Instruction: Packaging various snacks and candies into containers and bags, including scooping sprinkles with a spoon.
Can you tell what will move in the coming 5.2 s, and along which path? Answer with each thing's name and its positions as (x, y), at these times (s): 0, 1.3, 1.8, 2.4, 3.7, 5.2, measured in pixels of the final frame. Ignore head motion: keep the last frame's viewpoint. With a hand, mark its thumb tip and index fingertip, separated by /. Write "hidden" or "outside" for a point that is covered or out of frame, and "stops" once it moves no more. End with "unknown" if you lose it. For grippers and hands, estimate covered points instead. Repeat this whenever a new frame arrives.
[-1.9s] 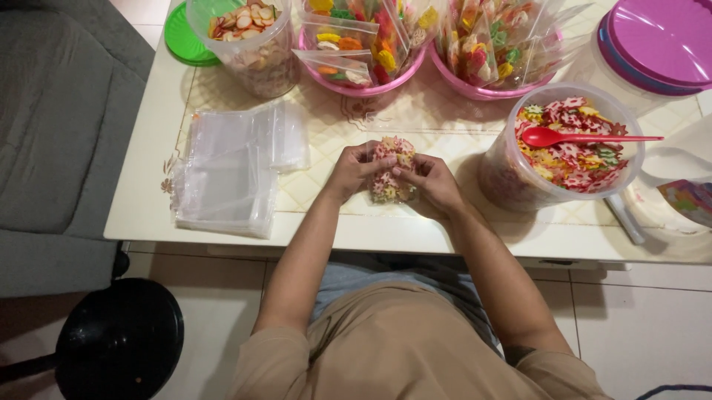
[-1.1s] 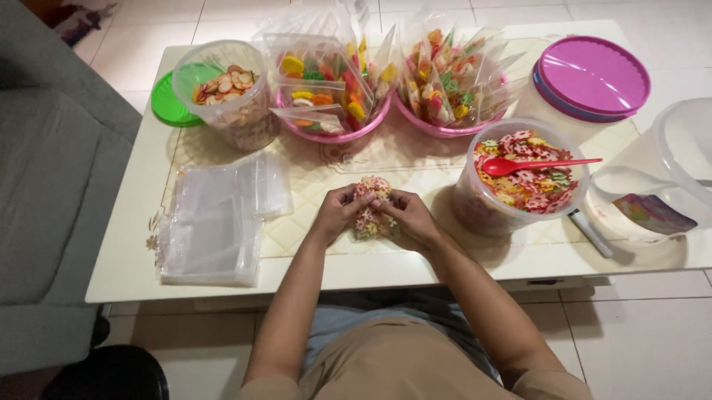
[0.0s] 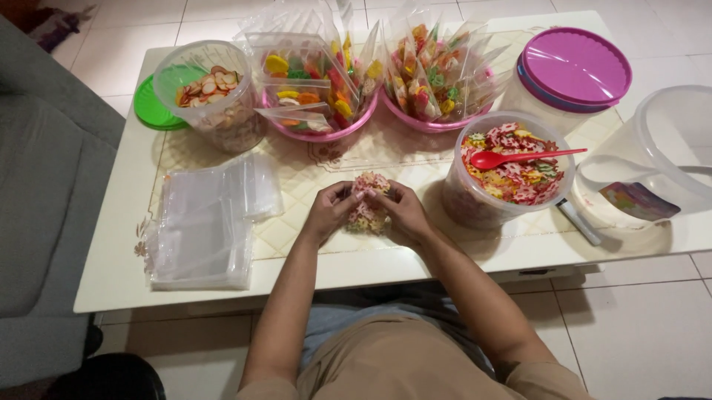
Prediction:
small clear bag full of flower-shaped snacks: (368, 203) (367, 219) (370, 230) (370, 234) (369, 229) (371, 185)
left hand: (370, 197)/(368, 189) (369, 205)/(363, 202) (367, 196)/(366, 199) (363, 201)/(362, 200) (359, 188)/(361, 200) (338, 191)/(332, 175)
right hand: (360, 192)/(364, 192) (357, 200)/(358, 196) (363, 187)/(363, 192) (357, 194)/(360, 198) (373, 183)/(367, 192) (399, 171)/(398, 168)

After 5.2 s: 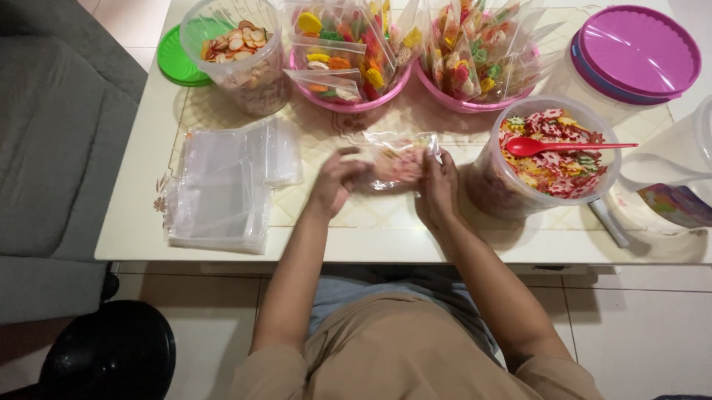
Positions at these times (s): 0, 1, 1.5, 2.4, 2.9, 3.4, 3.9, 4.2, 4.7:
small clear bag full of flower-shaped snacks: (396, 162) (366, 167) (370, 172) (414, 134) (412, 130) (411, 135) stops
left hand: (362, 165)/(357, 149) (379, 175)/(373, 154) (385, 176)/(382, 163) (347, 149)/(346, 136) (346, 150)/(348, 136) (348, 161)/(347, 148) (261, 215)/(225, 191) (241, 205)/(237, 192) (171, 208)/(180, 194)
right hand: (428, 150)/(427, 147) (377, 189)/(380, 178) (374, 193)/(377, 184) (412, 165)/(456, 128) (389, 172)/(404, 153) (387, 180)/(389, 166) (363, 209)/(364, 203) stops

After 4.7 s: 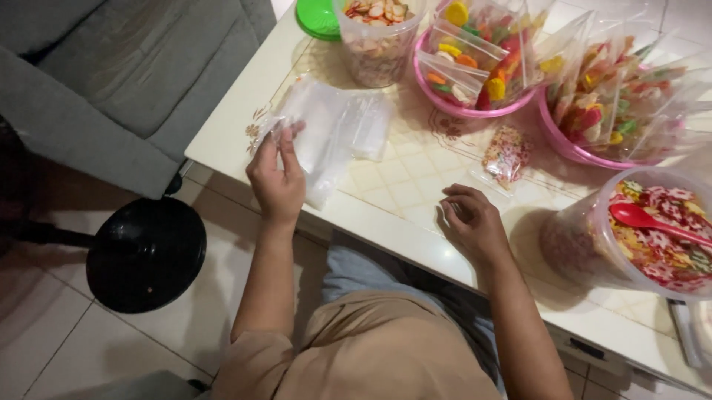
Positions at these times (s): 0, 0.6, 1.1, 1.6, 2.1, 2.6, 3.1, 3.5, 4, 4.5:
small clear zip bag: (295, 136) (437, 206) (452, 195) (441, 193) (440, 192) (447, 196) (448, 192) (461, 187) stops
red plastic spoon: (665, 227) (665, 227) (665, 227) (665, 227) (665, 227) (665, 227) (665, 227) (665, 227) (665, 227) (619, 221)
clear tub of colorful flower-shaped snacks: (639, 236) (639, 236) (639, 236) (639, 236) (639, 236) (639, 236) (639, 236) (639, 236) (639, 236) (601, 231)
left hand: (285, 132)/(296, 122) (451, 192)/(456, 194) (465, 216)/(475, 153) (465, 217)/(475, 159) (453, 211)/(475, 157) (458, 218)/(485, 163) (461, 218)/(483, 169) (472, 206)/(475, 164) (478, 203)/(473, 158) (479, 203)/(473, 158)
right hand: (442, 207)/(443, 204) (481, 191)/(474, 194) (471, 186)/(482, 178) (466, 190)/(475, 181) (464, 194)/(464, 188) (460, 192)/(470, 190) (476, 187)/(475, 188) (482, 194)/(492, 178) outside (680, 218)/(686, 208)

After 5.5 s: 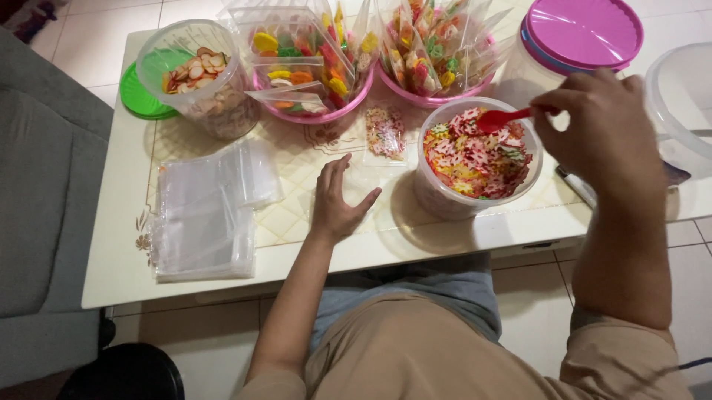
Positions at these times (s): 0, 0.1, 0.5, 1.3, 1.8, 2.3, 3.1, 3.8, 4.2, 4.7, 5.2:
red plastic spoon: (518, 114) (522, 128) (489, 135) (470, 125) (416, 139) (469, 133) (484, 122) (418, 139) (483, 130) (474, 135) (477, 121)
right hand: (536, 112)/(536, 105) (545, 124)/(542, 119) (502, 139)/(496, 128) (486, 126)/(481, 122) (431, 149)/(426, 137) (482, 132)/(479, 128) (505, 124)/(499, 122) (434, 145)/(431, 136) (496, 127)/(499, 122) (483, 134)/(484, 126) (490, 122)/(492, 118)

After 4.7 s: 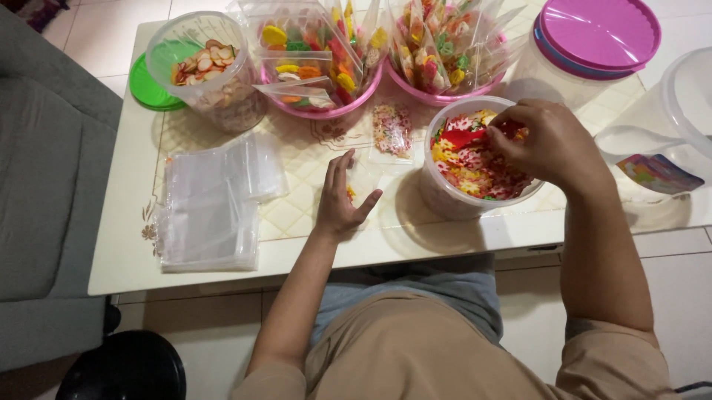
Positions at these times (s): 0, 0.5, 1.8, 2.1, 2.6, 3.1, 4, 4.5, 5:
red plastic spoon: (482, 134) (485, 120) (491, 125) (483, 131) (480, 142) (476, 123) (480, 146) (486, 134) (470, 127)
right hand: (491, 134)/(493, 126) (499, 121)/(501, 118) (504, 127)/(504, 123) (497, 132)/(498, 127) (492, 139)/(495, 137) (485, 124)/(488, 120) (488, 145)/(486, 141) (502, 135)/(502, 131) (481, 124)/(483, 122)

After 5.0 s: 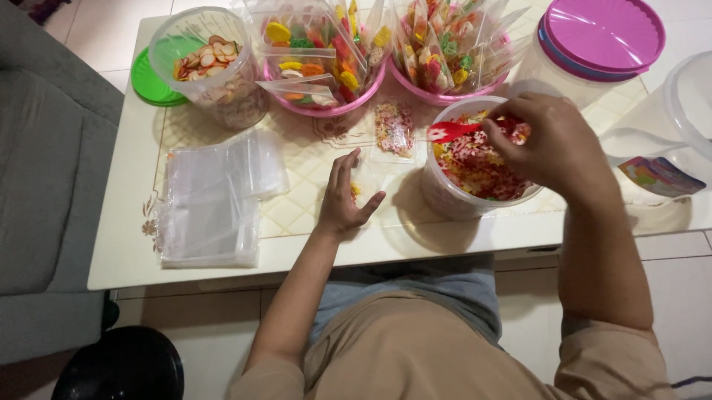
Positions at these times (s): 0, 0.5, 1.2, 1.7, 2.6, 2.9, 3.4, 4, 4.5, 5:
red plastic spoon: (474, 128) (476, 114) (487, 134) (424, 138) (482, 140) (479, 146) (478, 146) (484, 148) (485, 140) (483, 141)
right hand: (485, 125)/(487, 122) (484, 112)/(489, 102) (501, 133)/(500, 130) (436, 148)/(435, 131) (495, 143)/(497, 134) (494, 149)/(492, 139) (493, 150)/(489, 140) (501, 147)/(496, 141) (501, 143)/(501, 132) (502, 142)/(501, 138)

